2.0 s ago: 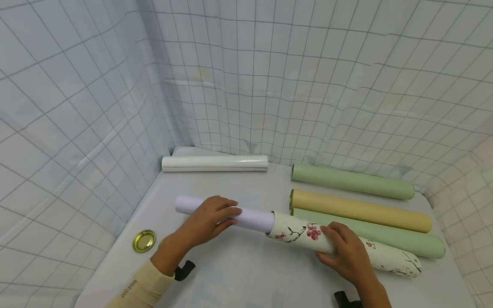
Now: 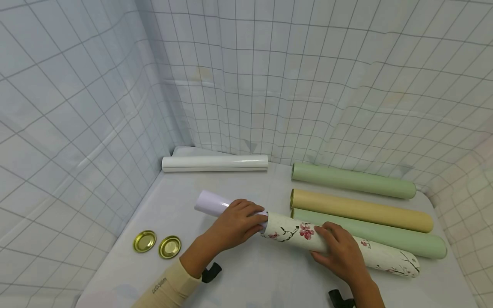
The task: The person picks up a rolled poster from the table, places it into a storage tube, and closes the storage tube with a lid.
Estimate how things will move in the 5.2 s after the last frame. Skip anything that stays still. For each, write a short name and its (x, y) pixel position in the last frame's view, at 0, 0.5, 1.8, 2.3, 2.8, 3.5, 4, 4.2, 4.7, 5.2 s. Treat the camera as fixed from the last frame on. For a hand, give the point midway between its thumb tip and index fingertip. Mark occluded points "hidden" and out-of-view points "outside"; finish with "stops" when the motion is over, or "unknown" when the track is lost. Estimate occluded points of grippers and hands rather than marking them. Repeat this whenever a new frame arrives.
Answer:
lavender rolled poster: (237, 213) (238, 212) (241, 219) (249, 222) (249, 221) (247, 221) (243, 221) (243, 221) (251, 226) (260, 228)
left hand: (257, 224) (247, 222) (230, 219) (246, 225) (252, 227) (239, 223) (223, 220) (224, 221) (238, 229) (252, 232)

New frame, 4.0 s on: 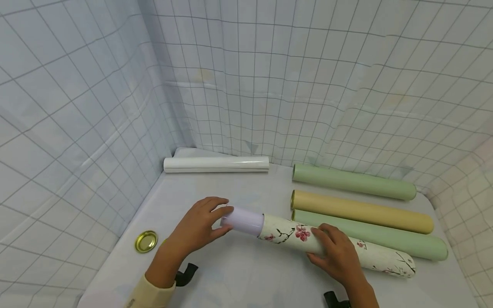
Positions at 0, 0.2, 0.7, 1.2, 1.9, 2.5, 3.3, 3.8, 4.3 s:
lavender rolled poster: (244, 221) (244, 221) (252, 226) (261, 228) hidden hidden hidden hidden hidden
gold metal lid: (170, 246) (170, 246) (170, 246) (170, 246) (170, 246) (170, 246) (172, 248) (173, 247) (189, 238)
left hand: (225, 220) (225, 221) (239, 229) (253, 232) (239, 229) (202, 228) (176, 243) (174, 246) (189, 236)

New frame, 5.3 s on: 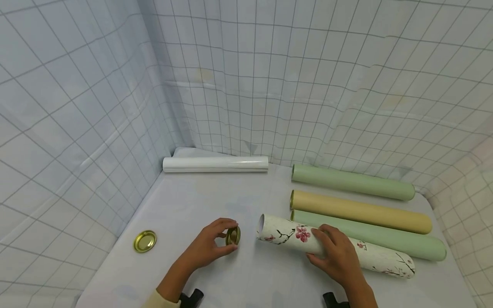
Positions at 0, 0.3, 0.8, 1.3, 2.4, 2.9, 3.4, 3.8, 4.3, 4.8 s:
gold metal lid: (233, 236) (243, 234) (248, 232) (251, 234) (253, 235) (253, 235) (252, 238) stops
left hand: (231, 236) (239, 234) (244, 231) (247, 233) (248, 233) (248, 233) (249, 236) (245, 240) stops
right hand: (301, 242) (300, 242) (297, 245) (296, 247) stops

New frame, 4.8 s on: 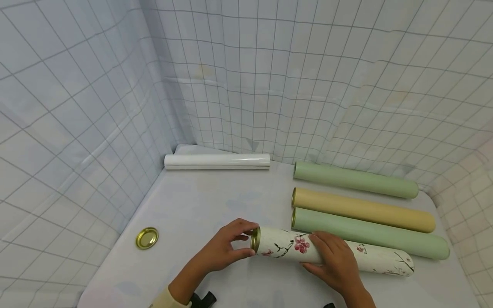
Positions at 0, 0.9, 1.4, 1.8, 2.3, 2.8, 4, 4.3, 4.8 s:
white floral storage tube: (333, 252) (344, 250) (343, 242) (345, 249) (341, 253) (360, 245) (365, 227) stops
gold metal lid: (255, 240) (259, 240) (262, 235) (263, 236) (264, 241) (287, 224) (292, 216) stops
left hand: (249, 239) (251, 242) (252, 237) (256, 234) (251, 239) (235, 236) (225, 222) (216, 201) (214, 173)
right hand: (297, 248) (299, 250) (299, 247) (302, 247) (303, 248) (326, 240) (340, 233) (348, 222) (347, 187)

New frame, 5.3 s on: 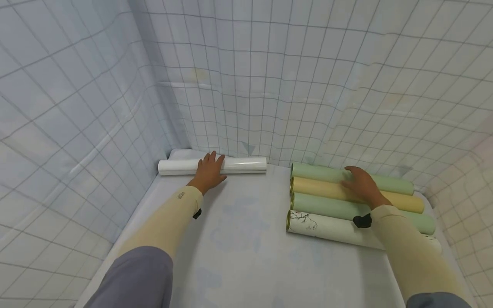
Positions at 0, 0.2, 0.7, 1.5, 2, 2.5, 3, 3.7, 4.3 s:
white rolled poster: (213, 166) (213, 166) (211, 171) (208, 178) (207, 183) stops
green storage tube: (352, 178) (352, 179) (354, 182) (353, 182) (353, 182) (370, 177) (403, 218) (375, 257) (367, 252)
yellow storage tube: (357, 194) (357, 194) (359, 199) (368, 203) stops
left hand: (217, 167) (216, 166) (210, 171) (207, 178) (206, 185) stops
right hand: (333, 175) (330, 175) (329, 177) (323, 177) (321, 178) (333, 169) (359, 195) (339, 240) (330, 237)

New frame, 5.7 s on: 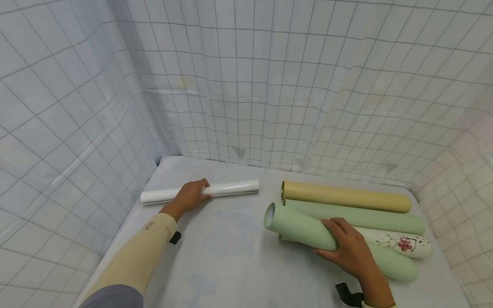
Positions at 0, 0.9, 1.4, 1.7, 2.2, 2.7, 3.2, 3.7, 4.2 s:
white rolled poster: (200, 192) (200, 195) (196, 200) (195, 205) (196, 209) (198, 209) (200, 210) (207, 211) (214, 217)
green storage tube: (341, 242) (338, 241) (339, 240) (338, 241) (338, 243) (337, 243) (335, 244) (330, 245) (328, 246)
left hand: (203, 192) (199, 197) (192, 202) (190, 208) (194, 213) (199, 216) (208, 219) (221, 223) (235, 229)
right hand: (309, 236) (306, 235) (308, 235) (308, 235) (304, 237) (304, 238) (300, 240) (296, 241) (294, 242)

